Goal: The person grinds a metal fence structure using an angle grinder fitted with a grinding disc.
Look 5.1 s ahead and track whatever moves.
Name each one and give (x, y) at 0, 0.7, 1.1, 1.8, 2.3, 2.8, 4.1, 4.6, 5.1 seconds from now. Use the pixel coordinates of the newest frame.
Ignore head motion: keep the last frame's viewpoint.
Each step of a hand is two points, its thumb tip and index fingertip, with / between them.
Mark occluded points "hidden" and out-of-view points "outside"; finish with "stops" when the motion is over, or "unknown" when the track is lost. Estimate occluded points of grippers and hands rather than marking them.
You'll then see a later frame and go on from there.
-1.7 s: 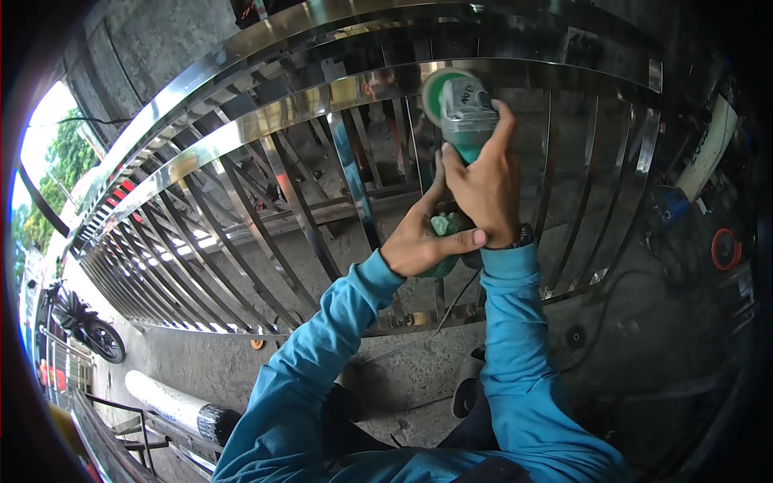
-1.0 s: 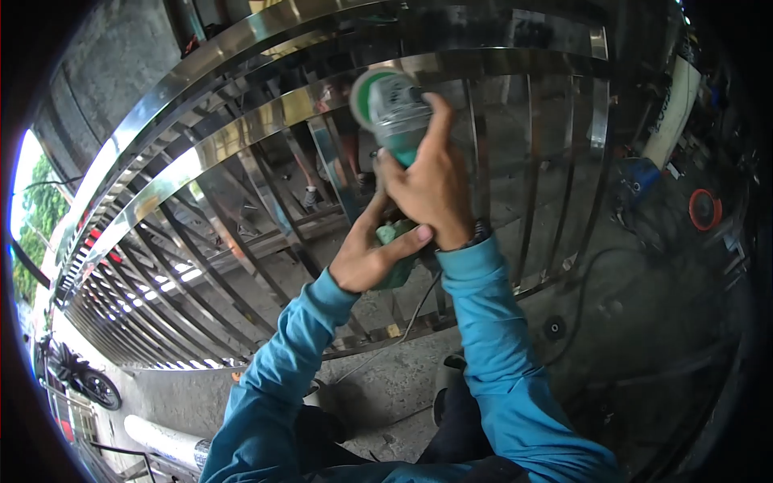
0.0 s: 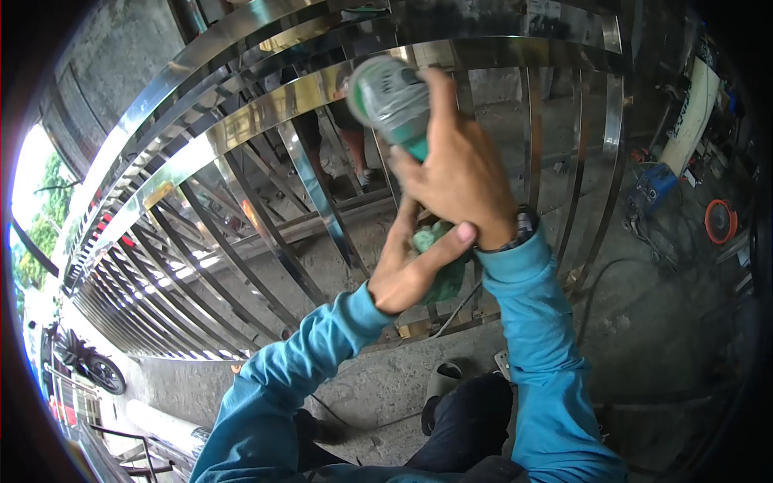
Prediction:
green and black angle grinder: (417, 142) (409, 130) (593, 110) (566, 116) (341, 175) (135, 256) (277, 258) (478, 353) (486, 369)
green polishing compound block: (437, 260) (446, 251) (560, 187) (542, 206) (372, 277) (167, 303) (276, 310) (434, 398) (454, 410)
left hand: (473, 228)/(438, 186) (465, 195)/(439, 161) (616, 163)/(560, 108) (591, 169)/(540, 134) (355, 227)/(368, 190) (134, 275)/(159, 252) (265, 318)/(299, 273) (458, 391)/(457, 372) (465, 423)/(474, 388)
right hand: (407, 147)/(425, 79) (407, 136)/(421, 65) (578, 94)/(616, 81) (544, 101)/(584, 74) (317, 173)/(322, 97) (145, 256)/(116, 232) (261, 252)/(277, 200) (467, 345)/(508, 319) (477, 361)/(502, 348)

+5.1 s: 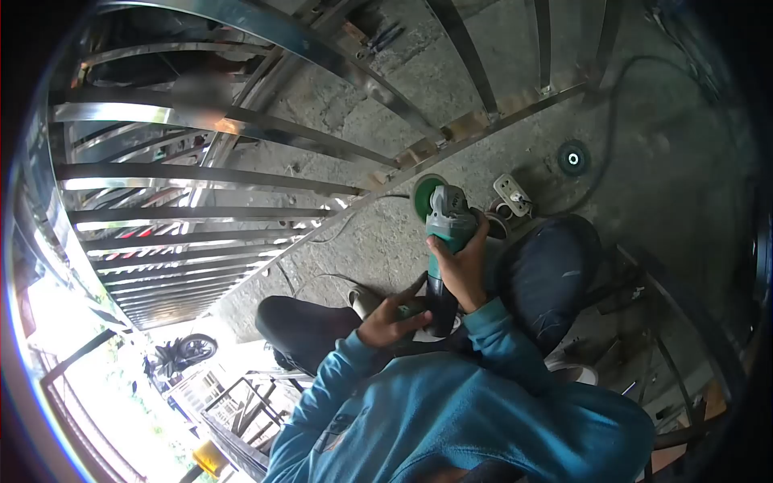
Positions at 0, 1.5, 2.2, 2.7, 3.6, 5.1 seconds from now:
green and black angle grinder: (446, 248) (488, 166) (492, 168) (492, 168) (486, 171) (480, 168)
green polishing compound block: (407, 314) (448, 274) (430, 275) (434, 284) (443, 283) (445, 279)
left hand: (426, 327)/(430, 280) (446, 299)/(455, 260) (430, 298)/(438, 276) (431, 308)/(442, 280) (439, 305)/(449, 280) (443, 303)/(451, 272)
right hand: (430, 238)/(471, 208) (471, 155)/(479, 163) (470, 157)/(483, 164) (467, 153)/(482, 160) (461, 156)/(476, 160) (462, 157)/(477, 163)

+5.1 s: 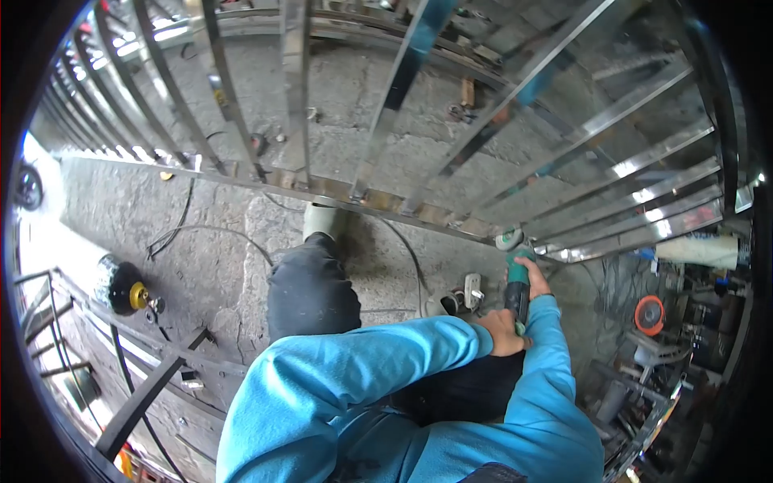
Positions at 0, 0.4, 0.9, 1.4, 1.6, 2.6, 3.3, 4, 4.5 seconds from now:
green and black angle grinder: (517, 270) (518, 270) (519, 271) (518, 273) (518, 272) (454, 260) (492, 306) (492, 310) (478, 316)
green polishing compound block: (519, 328) (519, 326) (519, 333) (519, 336) (518, 335) (516, 334) (443, 305) (461, 346) (445, 284)
left hand: (526, 342)/(511, 326) (527, 341)/(513, 323) (527, 347)/(512, 332) (524, 350)/(509, 335) (525, 350)/(507, 335) (529, 351)/(509, 333) (454, 341)/(470, 322) (457, 339)/(474, 334) (459, 256)/(448, 257)
right hand: (517, 258)/(511, 265) (518, 255)/(512, 264) (516, 257)/(510, 263) (516, 256)/(510, 263) (516, 256)/(509, 263) (473, 245)/(465, 248) (499, 297)/(484, 294) (499, 304)/(485, 296) (488, 303)/(481, 297)

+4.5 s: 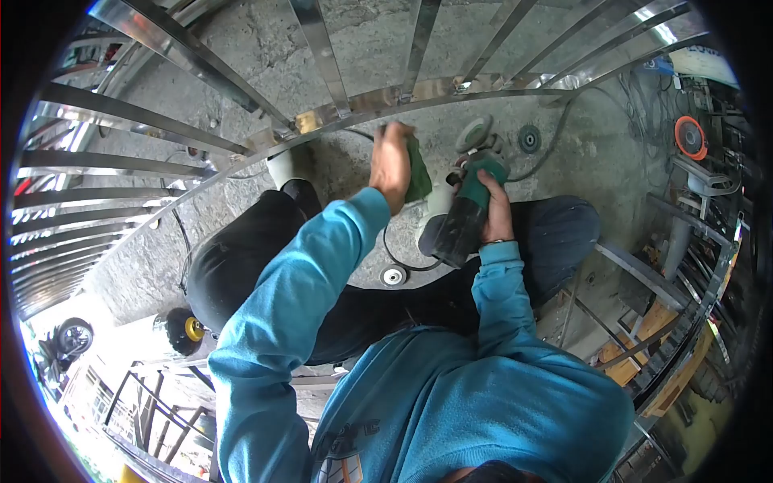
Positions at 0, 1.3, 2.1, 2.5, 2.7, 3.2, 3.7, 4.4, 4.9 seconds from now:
green and black angle grinder: (475, 191) (476, 178) (472, 192) (474, 176) (476, 157) (472, 129) (463, 127) stops
green polishing compound block: (414, 171) (431, 182) (448, 259) (422, 221) (432, 218) (448, 212) (447, 212) (442, 210) (440, 211)
left hand: (409, 135)/(408, 138) (452, 216)/(433, 179) (444, 260)/(460, 235) (454, 271)/(475, 232) (462, 249)/(472, 231) (475, 252)/(481, 238) (473, 252)/(479, 239) (468, 250)/(479, 237) (466, 250)/(479, 238)
right hand: (479, 172)/(471, 167) (477, 168)/(472, 160) (472, 179)/(463, 180) (476, 164)/(465, 168) (476, 141)/(471, 143) (453, 113)/(460, 117) (444, 111)/(452, 118) stops

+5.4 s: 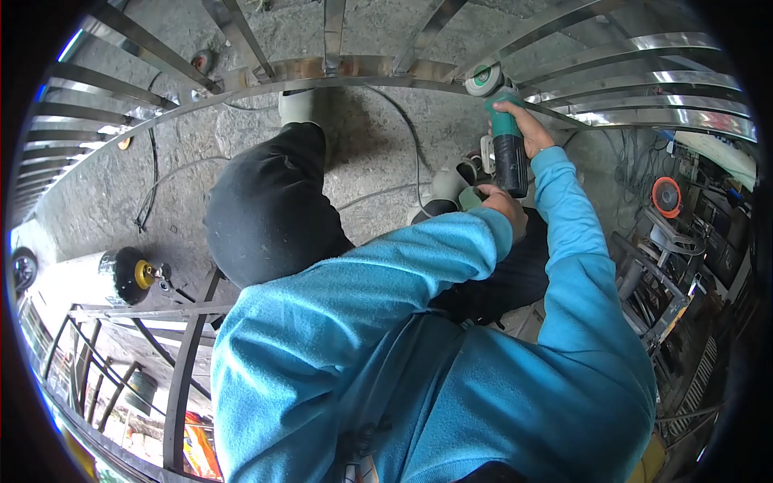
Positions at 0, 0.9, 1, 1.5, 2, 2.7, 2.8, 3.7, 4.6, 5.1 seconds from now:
green and black angle grinder: (504, 124) (504, 126) (506, 128) (492, 132) (470, 126) (499, 129) (497, 126) (502, 123) (510, 126) (506, 129)
green polishing compound block: (471, 198) (465, 200) (461, 203) (458, 206) (431, 215) (436, 219) (436, 218) stops
left hand: (494, 240)/(500, 227) (488, 237)/(492, 226) (488, 238)/(490, 227) (484, 238)/(486, 225) (451, 245)/(445, 224) (456, 250)/(454, 222) (454, 249)/(452, 224) (457, 249)/(450, 226) (451, 242)/(449, 221) (450, 246)/(446, 227)
right hand: (495, 105)/(494, 112) (495, 105)/(492, 113) (495, 108)/(494, 115) (485, 110)/(481, 117) (475, 104)/(472, 108) (495, 106)/(491, 114) (492, 105)/(488, 113) (493, 103)/(496, 103) stops

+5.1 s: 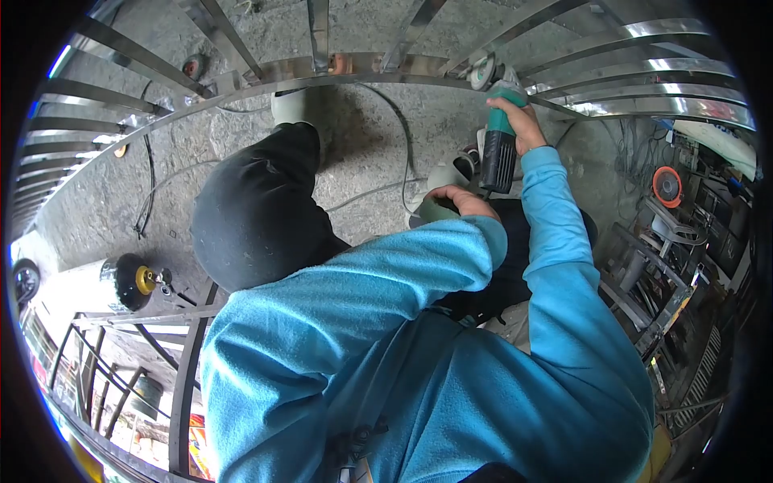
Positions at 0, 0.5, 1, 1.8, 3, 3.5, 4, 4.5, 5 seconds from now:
green and black angle grinder: (501, 122) (525, 158) (532, 152) (514, 112) (523, 126) (518, 119) (484, 144) (449, 111) (448, 103)
left hand: (447, 242)/(443, 223) (455, 243)/(452, 226) (455, 249)/(452, 234) (450, 247)/(446, 233) (452, 254)/(449, 233) (449, 251)/(446, 233) (449, 267)/(445, 249) (450, 266)/(435, 254) (442, 267)/(432, 250)
right hand: (489, 100)/(496, 97) (530, 139)/(514, 143) (521, 135)/(533, 119) (500, 108)/(519, 67) (509, 124)/(524, 78) (502, 115)/(525, 75) (466, 134)/(489, 99) (450, 92)/(428, 100) (443, 77)/(428, 94)

